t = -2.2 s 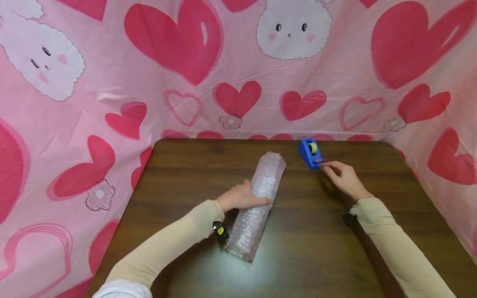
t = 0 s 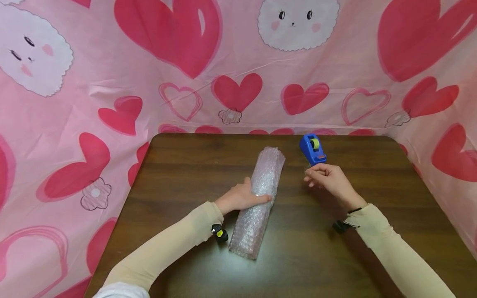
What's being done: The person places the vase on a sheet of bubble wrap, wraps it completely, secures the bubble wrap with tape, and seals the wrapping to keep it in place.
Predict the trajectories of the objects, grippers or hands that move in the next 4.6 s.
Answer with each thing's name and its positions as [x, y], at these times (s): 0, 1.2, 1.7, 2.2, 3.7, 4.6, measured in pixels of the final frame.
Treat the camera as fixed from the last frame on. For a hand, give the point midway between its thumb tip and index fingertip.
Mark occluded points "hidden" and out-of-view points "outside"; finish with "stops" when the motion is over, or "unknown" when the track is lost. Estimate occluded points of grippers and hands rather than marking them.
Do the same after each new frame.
piece of clear tape: [307, 174] [287, 183] [273, 178] [259, 178] [266, 183] [273, 188]
right hand: [309, 173] [289, 183] [274, 181] [261, 178] [269, 187] [281, 193]

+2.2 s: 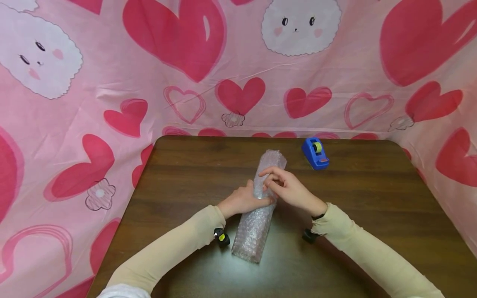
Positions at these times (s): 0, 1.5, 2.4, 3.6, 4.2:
piece of clear tape: [262, 180] [268, 185] [275, 191] stops
right hand: [263, 180] [271, 190] [283, 196] [276, 202] [276, 203]

